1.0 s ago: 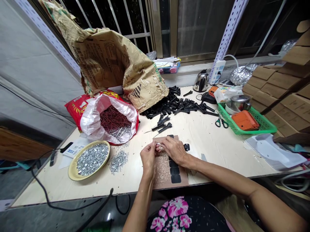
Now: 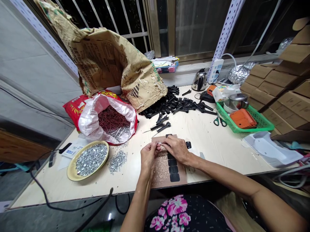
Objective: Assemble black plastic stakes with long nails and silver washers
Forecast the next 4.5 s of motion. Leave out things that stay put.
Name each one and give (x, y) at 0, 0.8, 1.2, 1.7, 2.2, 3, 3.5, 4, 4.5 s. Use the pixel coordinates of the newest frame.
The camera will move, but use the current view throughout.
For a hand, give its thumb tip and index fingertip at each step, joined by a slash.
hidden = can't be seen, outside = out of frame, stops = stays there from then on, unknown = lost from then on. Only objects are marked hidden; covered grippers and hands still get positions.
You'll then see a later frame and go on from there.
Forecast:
black plastic stake with nail: (187, 145) (191, 147) (193, 148) (193, 151) (193, 154) (185, 154) (177, 150) (183, 150) (185, 150)
left hand: (158, 142)/(159, 143) (161, 141)/(163, 143) (163, 143)/(164, 144) (161, 140)/(163, 142) (143, 157)/(144, 156) (130, 152)/(131, 153) (144, 146)/(145, 146) (150, 146)/(150, 144) (153, 146)/(153, 145)
right hand: (163, 144)/(163, 144) (167, 144)/(167, 146) (169, 145)/(168, 147) (168, 145)/(167, 145) (170, 148)/(169, 149) (163, 149)/(161, 150) (152, 148)/(149, 147) (157, 148)/(156, 147) (160, 147)/(159, 147)

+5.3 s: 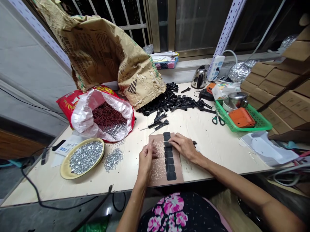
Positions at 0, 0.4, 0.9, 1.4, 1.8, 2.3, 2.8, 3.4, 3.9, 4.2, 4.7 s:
black plastic stake with nail: (194, 143) (193, 148) (193, 141) (196, 134) (208, 139) hidden hidden (205, 146) stops
black plastic stake with nail: (162, 125) (162, 125) (162, 125) (162, 125) (162, 125) (162, 124) (159, 127) (171, 146) (173, 147) (174, 148) (174, 146)
left hand: (153, 143)/(156, 141) (159, 148)/(158, 141) (158, 146)/(157, 140) (158, 147)/(156, 141) (156, 148)/(156, 142) (135, 157)/(136, 153) (138, 159)/(140, 159) (135, 150)/(137, 150) (138, 150)/(139, 149) (140, 149)/(141, 149) (142, 148)/(143, 148)
right hand: (170, 141)/(168, 141) (175, 153)/(173, 155) (176, 147)/(175, 151) (175, 140)/(176, 143) (186, 141)/(185, 142) (155, 132)/(156, 133) (152, 131)/(148, 130) (143, 150)/(143, 149) (147, 149)/(148, 151) (147, 150)/(149, 150) (149, 148)/(150, 149)

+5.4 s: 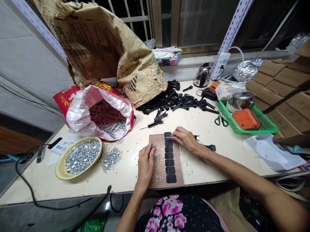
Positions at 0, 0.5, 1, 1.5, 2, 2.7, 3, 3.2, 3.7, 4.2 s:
black plastic stake with nail: (195, 137) (195, 140) (196, 148) (209, 132) (203, 132) stops
black plastic stake with nail: (155, 124) (155, 124) (155, 124) (155, 124) (153, 124) (154, 129) (167, 135) (167, 137) (165, 144) (167, 142)
left hand: (155, 150)/(153, 142) (158, 154)/(157, 144) (159, 154)/(157, 144) (156, 155)/(155, 144) (124, 159)/(124, 154) (121, 155)/(124, 153) (123, 155)/(124, 153) (123, 154)/(125, 156) (125, 146)/(127, 146) (131, 144)/(131, 144)
right hand: (172, 136)/(171, 137) (174, 150)/(175, 153) (174, 157)/(176, 158) (182, 134)/(183, 135) (143, 128)/(145, 129) (143, 131)/(141, 131) (143, 138)/(141, 137) (143, 143)/(142, 142) (135, 147)/(132, 145) (140, 144)/(139, 144)

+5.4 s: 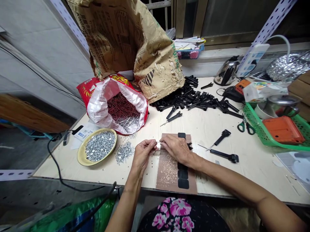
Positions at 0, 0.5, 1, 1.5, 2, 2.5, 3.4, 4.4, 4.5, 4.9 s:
black plastic stake with nail: (189, 146) (196, 147) (213, 143) (215, 135) (211, 152) (222, 155) (229, 140) stops
black plastic stake with nail: (174, 117) (174, 117) (174, 117) (174, 117) (174, 117) (174, 117) (184, 120) (188, 145) (188, 145) (191, 147)
left hand: (157, 142)/(156, 142) (162, 143)/(163, 145) (172, 148)/(172, 141) (173, 150)/(174, 142) (173, 150)/(174, 142) (170, 151)/(171, 142) (137, 150)/(139, 150) (149, 147)/(150, 145) (150, 146)/(150, 146) (154, 144)/(154, 142)
right hand: (163, 143)/(163, 143) (170, 146)/(168, 145) (188, 149)/(188, 150) (191, 149)/(191, 152) (188, 159)/(190, 162) (203, 147)/(203, 147) (172, 121)/(168, 120) (160, 147)/(158, 148) (161, 147)/(159, 147) (164, 146)/(162, 145)

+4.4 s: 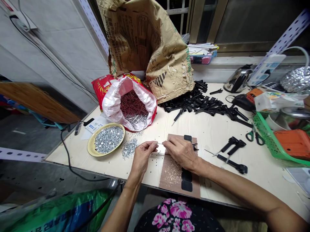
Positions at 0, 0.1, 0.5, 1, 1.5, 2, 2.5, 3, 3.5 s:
black plastic stake with nail: (195, 147) (195, 147) (198, 149) (202, 152) (204, 146) (207, 147) (213, 155) (224, 143) (226, 161)
left hand: (157, 144)/(157, 143) (157, 144)/(157, 143) (162, 142)/(161, 140) (166, 142)/(165, 142) (170, 142)/(168, 144) (173, 143)/(170, 145) (179, 144)/(176, 146) (178, 148)/(178, 142) (178, 152)/(179, 141)
right hand: (167, 145)/(165, 146) (169, 146)/(166, 146) (171, 145)/(169, 144) (173, 145)/(172, 145) (177, 144)/(175, 145) (179, 144)/(178, 146) (183, 148)/(181, 145) (195, 139)/(194, 139) (197, 162)/(197, 165)

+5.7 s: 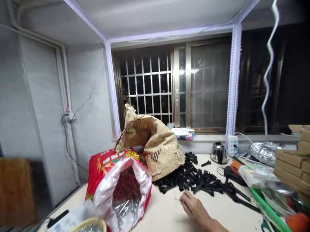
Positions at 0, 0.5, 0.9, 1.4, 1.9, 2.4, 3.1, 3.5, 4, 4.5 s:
black plastic stake with nail: (190, 204) (188, 219) outside outside outside outside outside outside outside outside

